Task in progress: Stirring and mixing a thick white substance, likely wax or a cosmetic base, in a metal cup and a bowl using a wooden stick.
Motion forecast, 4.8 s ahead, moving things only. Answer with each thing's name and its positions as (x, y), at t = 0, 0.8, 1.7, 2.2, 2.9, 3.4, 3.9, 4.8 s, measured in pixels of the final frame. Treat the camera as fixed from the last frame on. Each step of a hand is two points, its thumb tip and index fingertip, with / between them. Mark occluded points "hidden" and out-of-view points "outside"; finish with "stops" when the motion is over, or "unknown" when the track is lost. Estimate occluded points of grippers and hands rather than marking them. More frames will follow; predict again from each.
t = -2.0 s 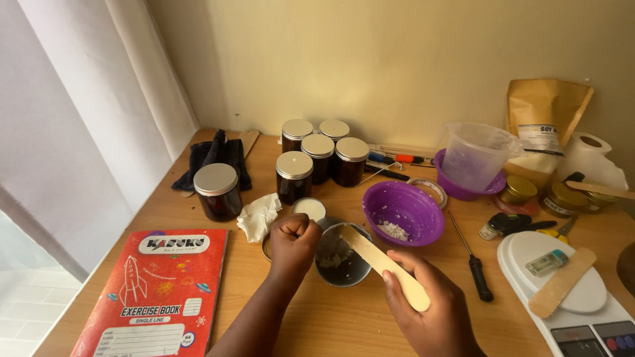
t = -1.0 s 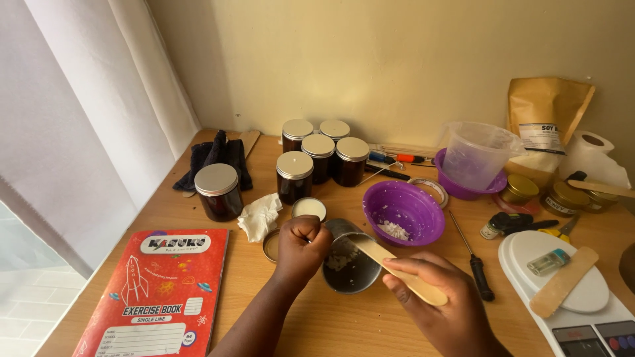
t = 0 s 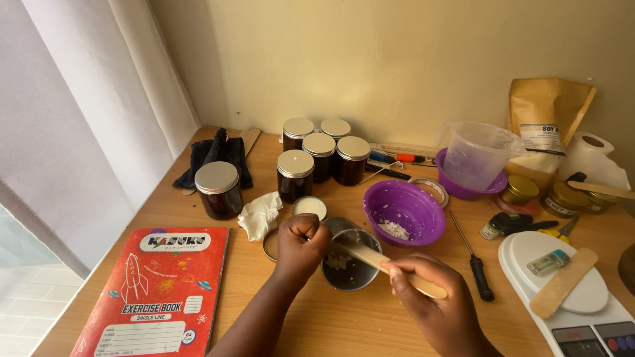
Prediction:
flat wooden stirring stick: (395, 267) (382, 283) (386, 286) (388, 283) (466, 223) (473, 234) (486, 227) (473, 212)
metal cup with handle: (350, 255) (356, 257) (358, 257) (364, 254) (427, 195) (444, 196) (441, 192) (400, 180)
left hand: (320, 231)/(299, 242) (328, 233)/(306, 248) (337, 239)/(313, 253) (345, 243)/(323, 255) (409, 171)/(386, 181) (425, 197)/(418, 201) (432, 189)/(423, 203) (383, 163)/(366, 174)
right hand: (391, 272)/(380, 266) (382, 290)/(375, 295) (374, 295)/(374, 288) (370, 283)/(373, 288) (483, 208)/(476, 223) (462, 218)/(446, 221) (486, 214)/(469, 217) (493, 217)/(477, 213)

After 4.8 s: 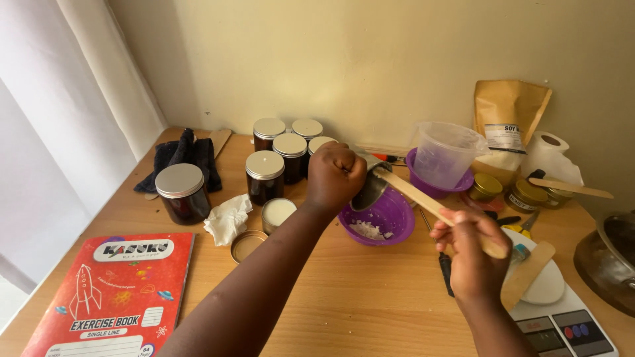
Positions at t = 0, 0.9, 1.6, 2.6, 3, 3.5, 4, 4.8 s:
flat wooden stirring stick: (439, 210) (444, 219) (438, 224) (424, 224) (439, 230) (432, 228) (422, 230) (410, 237)
metal cup with handle: (368, 179) (354, 153) (354, 164) (383, 173) (383, 176) (380, 158) (272, 136) (262, 141)
left hand: (352, 162)/(334, 175) (324, 139)/(312, 148) (384, 186)/(380, 200) (361, 155)/(345, 169) (363, 173)/(357, 183) (379, 169)/(372, 187) (225, 122)/(224, 138) (310, 220)/(259, 193)
right hand: (458, 216)/(443, 212) (458, 228)/(446, 227) (442, 208)/(422, 220) (436, 225)/(419, 226) (457, 229)/(436, 232) (444, 216)/(429, 229) (432, 223)/(420, 231) (419, 233)/(409, 240)

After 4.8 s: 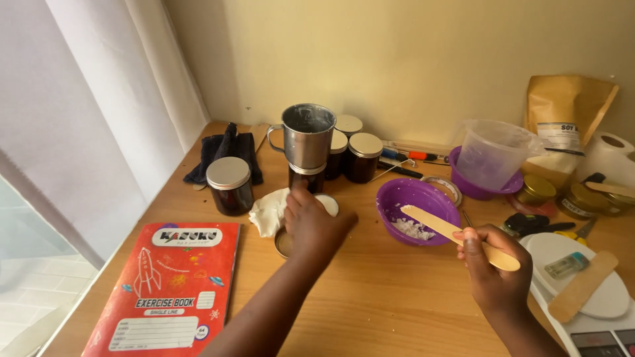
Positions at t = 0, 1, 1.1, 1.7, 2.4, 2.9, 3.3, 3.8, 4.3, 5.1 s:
flat wooden stirring stick: (459, 237) (467, 260) (465, 262) (474, 260) (470, 259) (467, 260) (466, 259) (469, 249) (458, 244) (475, 245)
small tin of white wax: (326, 206) (378, 269) (379, 270) (390, 286) (389, 282) (389, 283) (387, 281) (386, 275) (387, 282) (389, 282)
left hand: (353, 215)/(302, 187) (386, 304)/(370, 232) (385, 301)/(369, 234) (379, 320)/(389, 236) (390, 319)/(397, 266) (391, 320)/(394, 260) (391, 317)/(391, 258) (394, 309)/(385, 252) (394, 316)/(391, 265) (392, 317)/(394, 267)
right hand: (470, 233)/(458, 240) (517, 254)/(477, 266) (516, 257)/(474, 270) (541, 231)/(488, 246) (541, 219)/(511, 223) (544, 222)/(506, 225) (541, 223)/(506, 225) (558, 197)/(520, 206) (535, 184)/(498, 206) (568, 198)/(527, 224)

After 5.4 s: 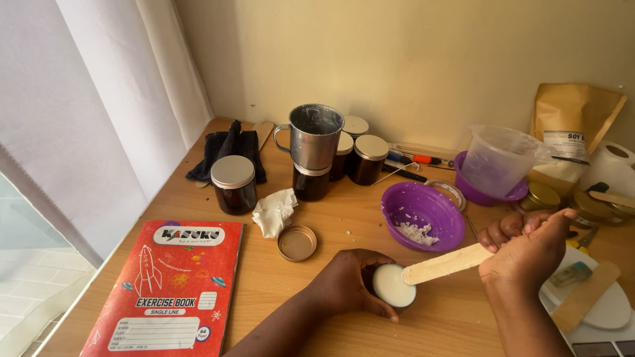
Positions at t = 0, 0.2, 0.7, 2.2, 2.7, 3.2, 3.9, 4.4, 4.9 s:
flat wooden stirring stick: (476, 255) (477, 255) (472, 256) (450, 259) (455, 260) (457, 259) (463, 260) (470, 259) (480, 258)
purple bowl with wax flakes: (423, 216) (423, 216) (423, 216) (423, 216) (423, 216) (423, 215) (371, 205) stops
left hand: (396, 323)/(399, 273) (396, 321)/(399, 272) (395, 323)/(398, 273) (395, 324)/(402, 275) (401, 330)/(399, 283) (386, 207)/(380, 221) (367, 244)/(349, 242) (393, 318)/(389, 259) (395, 320)/(396, 270)
right hand: (569, 211)/(532, 233) (566, 210)/(530, 231) (552, 211)/(521, 232) (517, 222)/(492, 238) (538, 224)/(505, 241) (540, 224)/(506, 241) (541, 225)/(511, 242) (546, 217)/(521, 237) (562, 213)/(529, 236)

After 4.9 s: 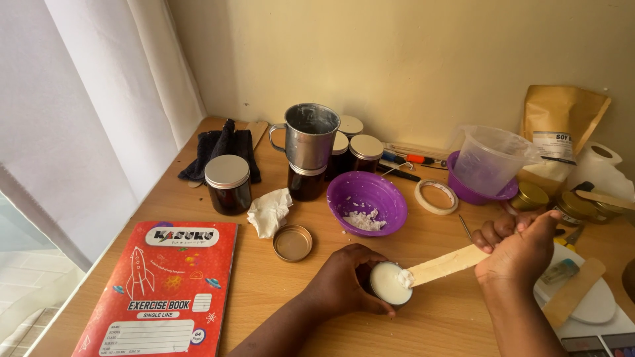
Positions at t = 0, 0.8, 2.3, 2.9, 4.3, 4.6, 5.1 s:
flat wooden stirring stick: (474, 255) (454, 259) (481, 257) (464, 256) (478, 256) (465, 257) (453, 260)
right hand: (554, 210)/(522, 233) (510, 218)/(491, 235) (579, 222)/(533, 239) (541, 226)/(509, 238) (558, 211)/(529, 235) (530, 217)/(508, 235) (519, 226)/(492, 238)

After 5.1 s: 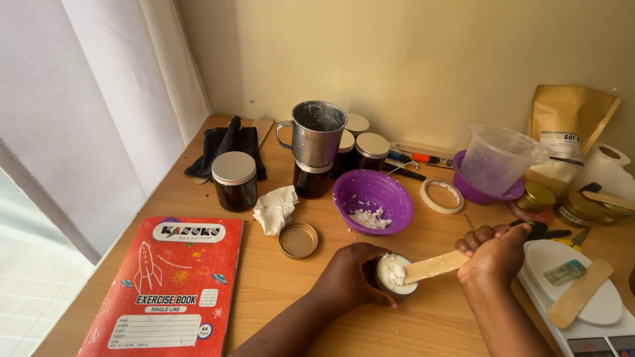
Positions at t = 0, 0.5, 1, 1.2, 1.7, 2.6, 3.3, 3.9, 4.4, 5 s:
flat wooden stirring stick: (458, 259) (453, 261) (471, 255) (481, 254) (474, 255) (449, 259) (475, 234) (466, 155) (473, 170) (461, 172)
small tin of white wax: (396, 276) (395, 277) (392, 274) (394, 274) (395, 275) (396, 275) (400, 269) (378, 170) (382, 174) (385, 171)
left hand: (397, 312)/(399, 263) (396, 313)/(399, 263) (380, 299)/(389, 232) (395, 307)/(389, 255) (395, 311)/(395, 261) (398, 314)/(398, 273) (411, 294)/(395, 248) (365, 176)/(381, 147) (372, 191)/(380, 154) (378, 188)/(382, 150)
right hand: (526, 225)/(499, 237) (519, 229)/(492, 239) (542, 228)/(514, 240) (562, 222)/(529, 239) (541, 220)/(515, 236) (511, 225)/(486, 238) (522, 206)/(525, 198) (495, 140)/(477, 149) (506, 152)/(482, 165) (493, 163)/(473, 175)

